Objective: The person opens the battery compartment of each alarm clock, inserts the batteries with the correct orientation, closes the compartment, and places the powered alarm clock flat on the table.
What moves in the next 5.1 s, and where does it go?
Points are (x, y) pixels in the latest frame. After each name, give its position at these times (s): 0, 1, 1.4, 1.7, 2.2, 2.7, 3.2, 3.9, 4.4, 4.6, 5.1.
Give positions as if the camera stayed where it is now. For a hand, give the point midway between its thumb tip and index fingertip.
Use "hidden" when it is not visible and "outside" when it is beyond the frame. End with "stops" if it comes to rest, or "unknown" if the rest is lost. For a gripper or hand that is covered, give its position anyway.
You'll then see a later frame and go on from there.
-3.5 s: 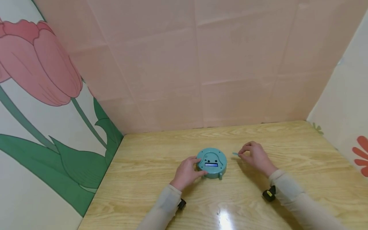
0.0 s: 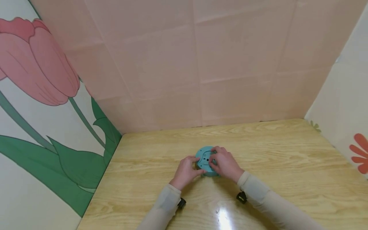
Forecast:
teal round alarm clock: (209, 161) (209, 160) (209, 160) (209, 160) (210, 160) (211, 160) (211, 160) (209, 158) (209, 155) stops
right hand: (217, 165) (217, 164) (218, 163) (220, 155) (224, 153) (229, 156) (230, 155) (227, 152) (227, 150) (225, 151) (222, 151)

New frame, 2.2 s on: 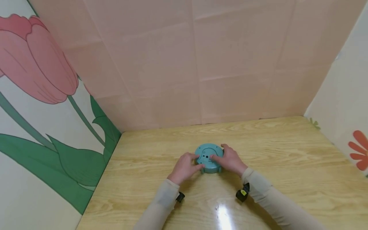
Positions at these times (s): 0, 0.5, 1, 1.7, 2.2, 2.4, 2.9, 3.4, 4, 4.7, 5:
left hand: (208, 161) (209, 160) (212, 163) (213, 164) (212, 163) (213, 162) (215, 164) (215, 163) (214, 150) stops

